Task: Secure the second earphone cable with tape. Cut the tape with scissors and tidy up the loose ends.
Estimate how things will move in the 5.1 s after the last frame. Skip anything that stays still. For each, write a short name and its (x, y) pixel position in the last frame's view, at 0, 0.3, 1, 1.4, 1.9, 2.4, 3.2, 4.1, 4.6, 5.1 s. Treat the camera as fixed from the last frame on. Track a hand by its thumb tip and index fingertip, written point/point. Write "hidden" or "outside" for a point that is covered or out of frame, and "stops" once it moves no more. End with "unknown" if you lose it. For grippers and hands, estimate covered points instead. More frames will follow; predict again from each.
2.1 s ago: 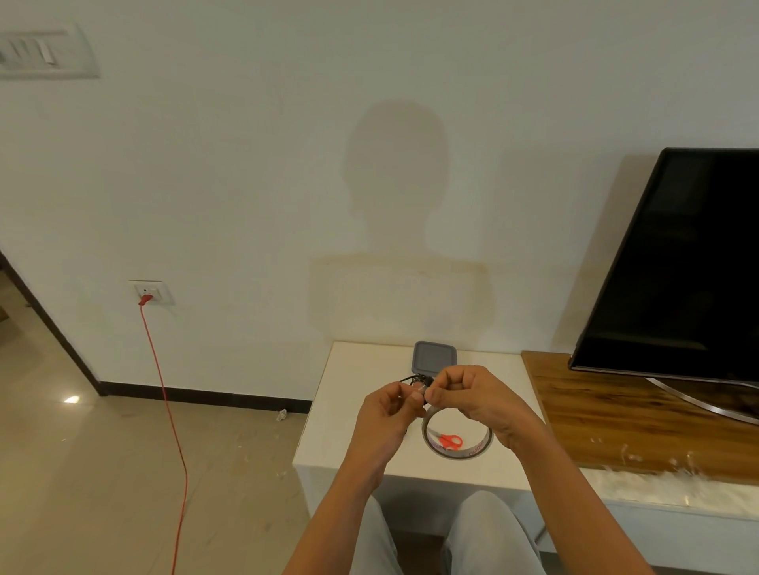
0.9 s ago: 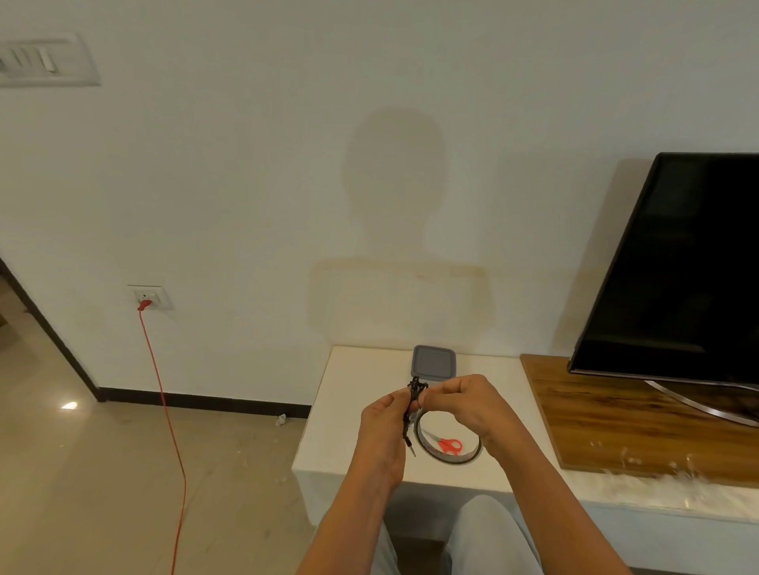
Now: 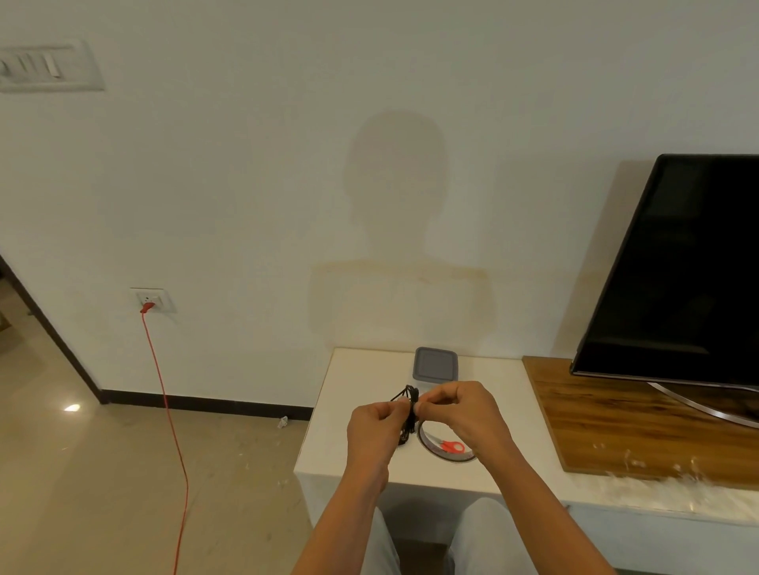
clear tape roll: (448, 436) (450, 443) (427, 421) (443, 430) (458, 425) (462, 426) (451, 430) stops
red-handled scissors: (448, 446) (448, 446) (448, 446) (448, 446) (448, 446) (448, 446) (471, 471) (444, 452) stops
black coiled earphones: (407, 413) (408, 424) (399, 416) (402, 418) (409, 420) (418, 425) (419, 429) (416, 423) (407, 408) (413, 385)
left hand: (403, 396)/(411, 403) (417, 410)/(413, 415) (401, 401)/(405, 402) (398, 414)/(401, 426) (412, 425)/(416, 437) (424, 428)/(430, 434) (424, 428)/(431, 437) (420, 424)/(429, 426) (407, 401)/(416, 407) (413, 377)/(412, 378)
right hand: (414, 404)/(416, 403) (418, 422)/(435, 403) (418, 410)/(422, 405) (429, 428)/(426, 425) (442, 430)/(449, 433) (450, 441)/(456, 437) (469, 479)/(470, 483) (446, 456)/(451, 457) (434, 405)/(432, 410) (419, 372)/(419, 372)

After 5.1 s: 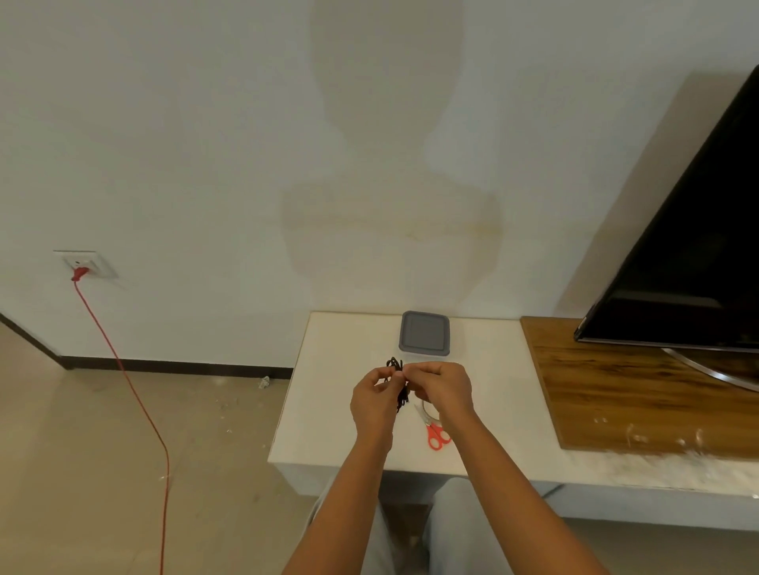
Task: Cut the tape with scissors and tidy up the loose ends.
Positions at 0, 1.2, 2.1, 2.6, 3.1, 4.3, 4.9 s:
black coiled earphones: (397, 383) (398, 443) (406, 435) (408, 431) (405, 424) (402, 429) (400, 435)
left hand: (398, 371)/(396, 371) (408, 413)/(401, 413) (394, 401)/(403, 406) (392, 392)/(399, 390) (387, 385)/(386, 386) (392, 396)/(402, 396) (394, 393)/(397, 404)
right hand: (405, 368)/(406, 368) (404, 406)/(407, 415) (397, 402)/(393, 396) (408, 393)/(400, 391) (415, 381)/(401, 389) (404, 406)/(409, 383) (406, 410)/(397, 412)

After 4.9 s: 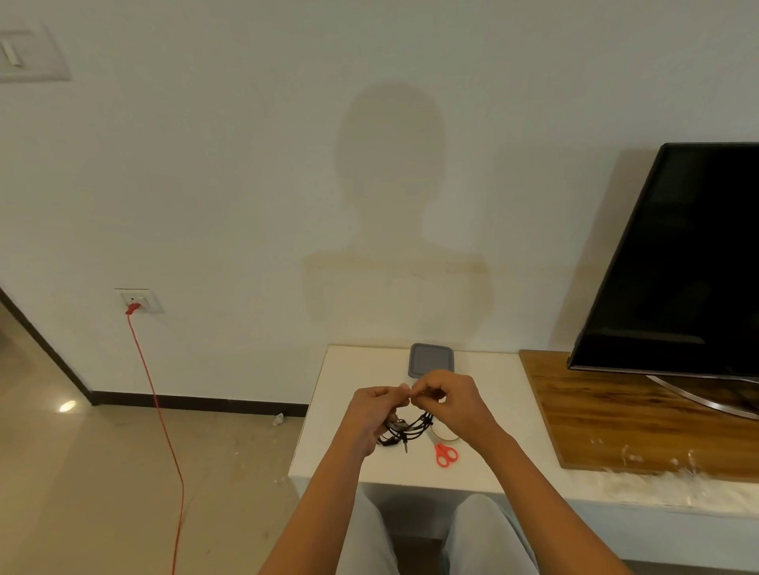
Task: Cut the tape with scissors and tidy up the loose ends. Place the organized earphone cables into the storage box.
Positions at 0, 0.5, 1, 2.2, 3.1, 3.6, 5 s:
black coiled earphones: (410, 422) (400, 421) (390, 414) (385, 425) (391, 429) stops
black coiled earphones: (388, 439) hidden hidden (355, 428) stops
gray square lid: (432, 359) (432, 359) (432, 359) (432, 359) (432, 359) (432, 359) (429, 390)
left hand: (405, 386)/(408, 397) (397, 380)/(398, 386) (374, 418)/(376, 418) (336, 429)/(340, 413) (382, 439)/(387, 432) (389, 430)/(393, 425) (401, 391)/(412, 403)
right hand: (415, 397)/(408, 396) (402, 395)/(404, 390) (396, 402)/(397, 400) (375, 431)/(371, 431) (443, 442)/(437, 442) (449, 436)/(446, 435) (415, 426)/(426, 413)

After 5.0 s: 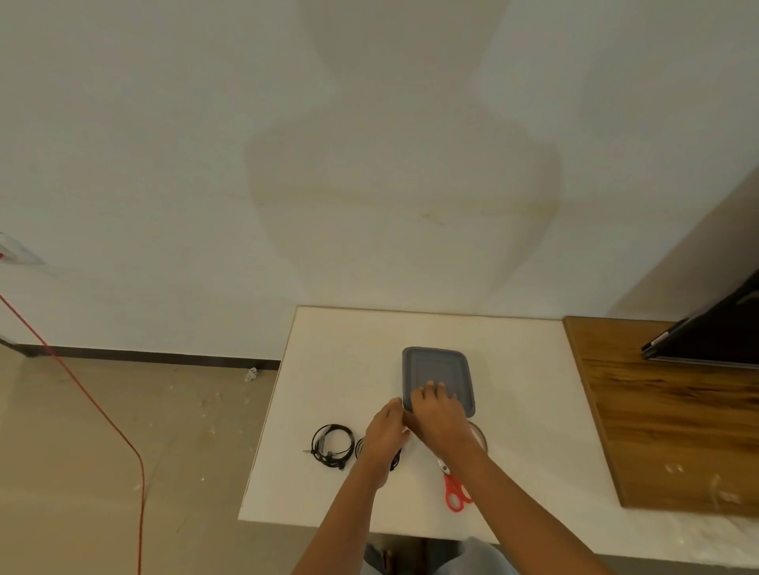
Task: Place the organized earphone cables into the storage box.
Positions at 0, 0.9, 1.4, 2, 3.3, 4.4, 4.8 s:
black coiled earphones: (377, 453) (377, 453) (377, 453) (380, 454) (430, 381) stops
black coiled earphones: (332, 445) (332, 445) (332, 445) (332, 445) (329, 446) (426, 386) (426, 386)
gray square lid: (438, 381) (444, 347) (522, 401) (522, 401) (522, 401) (522, 401) (511, 399)
clear plastic storage box: (436, 390) (423, 382) stops
left hand: (400, 402)/(415, 413) (385, 382)/(397, 404) (359, 439)/(361, 430) (364, 468)/(370, 470) (324, 459)/(307, 454) (391, 383)/(391, 369) (401, 411)/(392, 385)
right hand: (417, 439)/(433, 419) (448, 362)/(450, 369) (557, 434)/(549, 446) (390, 451)/(403, 440) (344, 446)/(352, 442) (484, 373)/(488, 379) (503, 415)/(556, 426)

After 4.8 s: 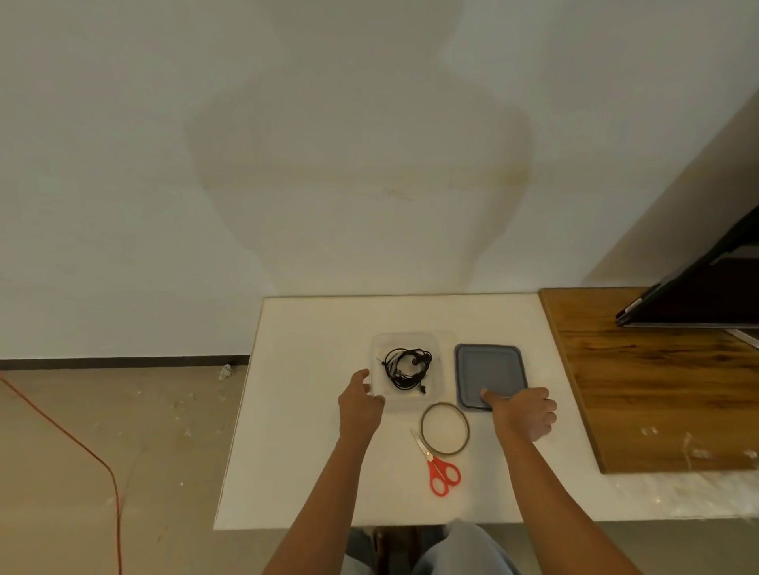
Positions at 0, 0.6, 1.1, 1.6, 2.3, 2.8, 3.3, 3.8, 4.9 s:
clear tape roll: (445, 428) (445, 428) (445, 428) (445, 428) (445, 428) (445, 428) (466, 388) (478, 358) (472, 329)
red-handled scissors: (439, 468) (439, 468) (439, 468) (439, 468) (439, 468) (439, 468) (439, 468) (438, 383) (446, 402)
gray square lid: (491, 377) (408, 368) (408, 369) (408, 365) (410, 358) (412, 328) stops
clear plastic storage box: (407, 366) (408, 376) (409, 377) (409, 374) (410, 366) (412, 336) (412, 359) stops
left hand: (379, 400)/(369, 374) (366, 389)/(371, 372) (367, 347)/(374, 362) (373, 342)/(376, 360) (372, 331)/(382, 354) (370, 301)/(367, 323) (375, 346)/(374, 361) (434, 379)/(421, 380) (449, 395)/(438, 382)
right hand: (484, 394)/(536, 400) (377, 427)/(391, 379) (436, 342)/(445, 352) (439, 340)/(439, 360) (439, 332)/(439, 357) (451, 307)/(450, 334) (487, 383)/(491, 381) (497, 357)/(499, 357) (489, 339)/(502, 342)

